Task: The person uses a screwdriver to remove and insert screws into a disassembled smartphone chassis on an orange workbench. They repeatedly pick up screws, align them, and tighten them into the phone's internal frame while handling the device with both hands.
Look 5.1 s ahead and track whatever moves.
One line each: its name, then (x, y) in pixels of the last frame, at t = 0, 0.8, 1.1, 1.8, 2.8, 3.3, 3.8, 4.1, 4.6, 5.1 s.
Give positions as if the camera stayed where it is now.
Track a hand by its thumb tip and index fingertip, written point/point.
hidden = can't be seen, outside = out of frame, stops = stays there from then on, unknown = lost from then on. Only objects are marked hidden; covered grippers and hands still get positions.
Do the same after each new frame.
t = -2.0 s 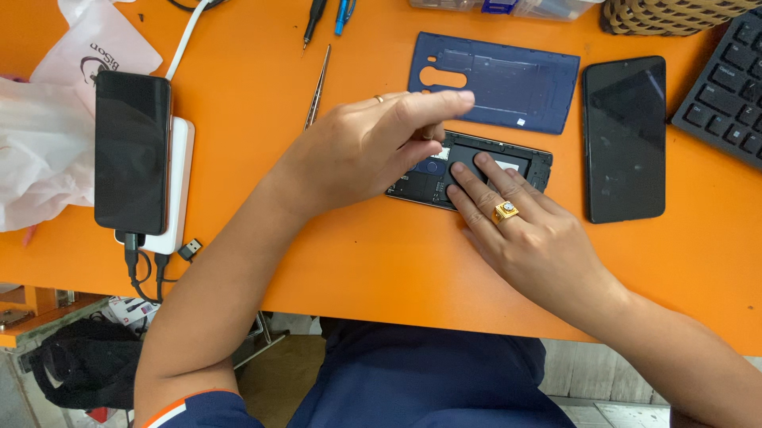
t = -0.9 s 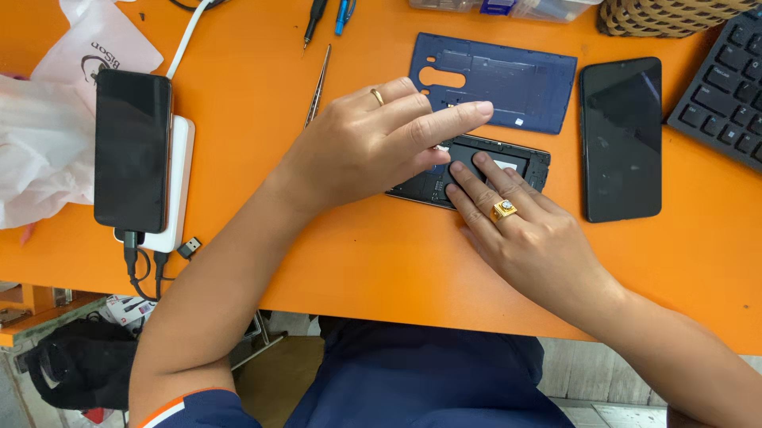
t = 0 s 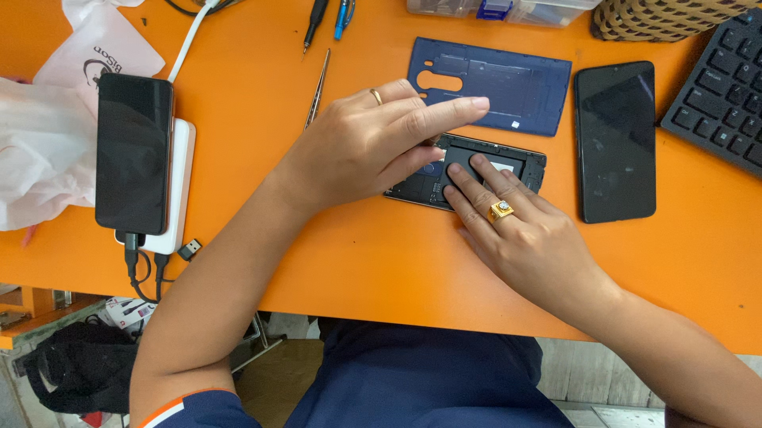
brown precision screwdriver with a cross-marked cap: (433, 139) (428, 126) (412, 84) (407, 74) (407, 155) (404, 161) hidden hidden hidden hidden
left hand: (440, 138)/(473, 107) (430, 130)/(459, 91) (430, 103)/(438, 78) (422, 98)/(421, 68) (410, 161)/(423, 143) (404, 161)/(423, 147) (406, 161)/(422, 151) (407, 169)/(424, 154) (382, 180)/(399, 172) (399, 182)/(418, 173)

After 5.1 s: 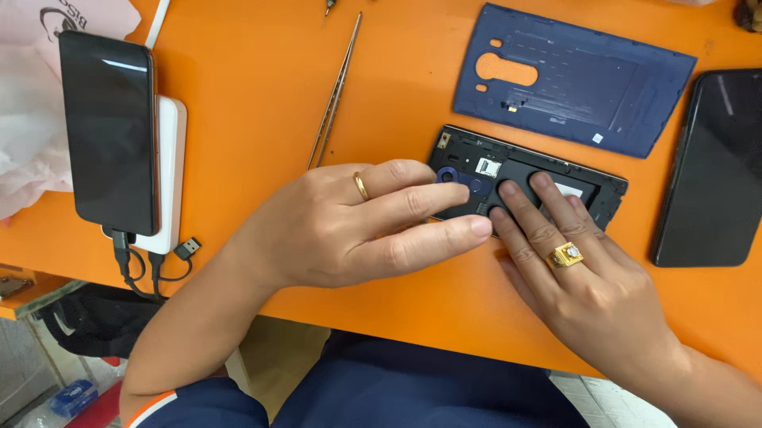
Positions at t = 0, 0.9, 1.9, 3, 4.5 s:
left hand: (445, 218)/(478, 226) (448, 209)/(478, 218) (437, 209)/(477, 217) (532, 65)/(532, 46) (494, 223)/(532, 220)

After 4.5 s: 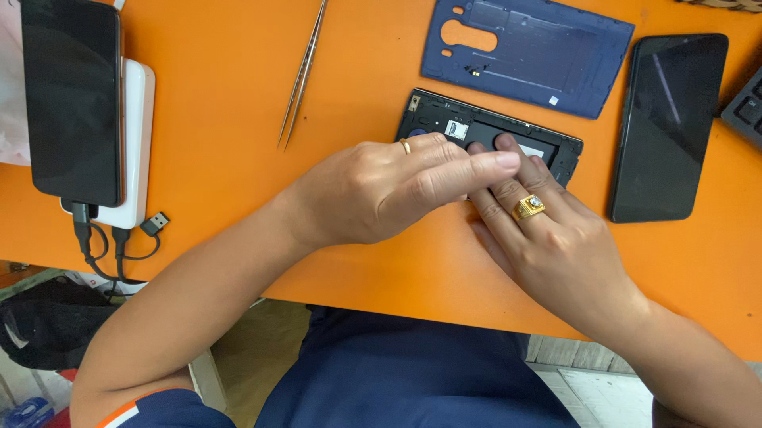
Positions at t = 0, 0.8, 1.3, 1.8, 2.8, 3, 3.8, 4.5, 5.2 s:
brown precision screwdriver with a cross-marked cap: hidden (464, 194) hidden hidden (462, 185) (468, 152) (494, 12) outside (437, 5)
left hand: (462, 176)/(495, 158) (466, 164)/(533, 204) (479, 171)/(540, 191) (473, 173)/(534, 191) (460, 161)/(523, 194) (469, 167)/(512, 171) (497, 39)/(498, 17) (437, 24)/(437, 8) (455, 43)/(461, 9)
right hand: (469, 210)/(465, 166) (475, 212)/(453, 179) (469, 204)/(469, 170) (472, 203)/(466, 173) (473, 208)/(458, 168) (470, 208)/(464, 169) (490, 209)/(548, 144) (510, 210)/(554, 147) (509, 213)/(564, 148)

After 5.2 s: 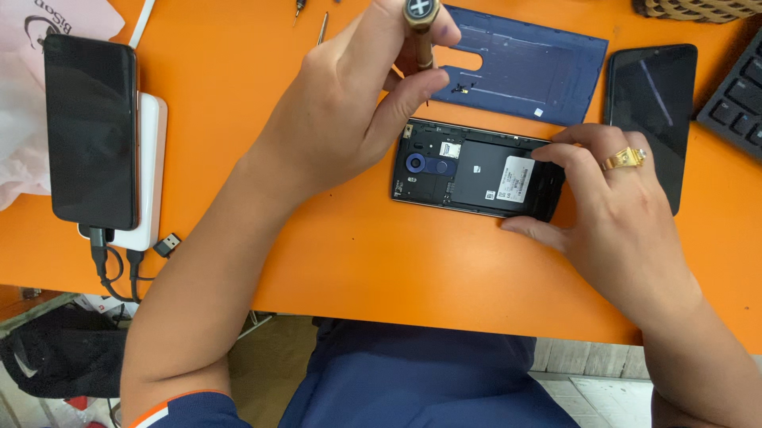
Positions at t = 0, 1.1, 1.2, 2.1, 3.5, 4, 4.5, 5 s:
brown precision screwdriver with a cross-marked cap: (421, 38) hidden hidden hidden hidden hidden hidden (460, 60)
left hand: (439, 70)/(443, 41) (472, 170)/(505, 158) (466, 176)/(519, 175) (486, 142)/(549, 161) (469, 149)/(546, 174) (450, 136)/(552, 166) (462, 137)/(543, 124) (479, 70)/(470, 64)
right hand: (502, 220)/(548, 156) (499, 220)/(524, 151) (498, 219)/(516, 172) (509, 223)/(468, 191) (500, 218)/(464, 196) (494, 208)/(452, 193) (494, 215)/(456, 199) (497, 216)/(461, 200)

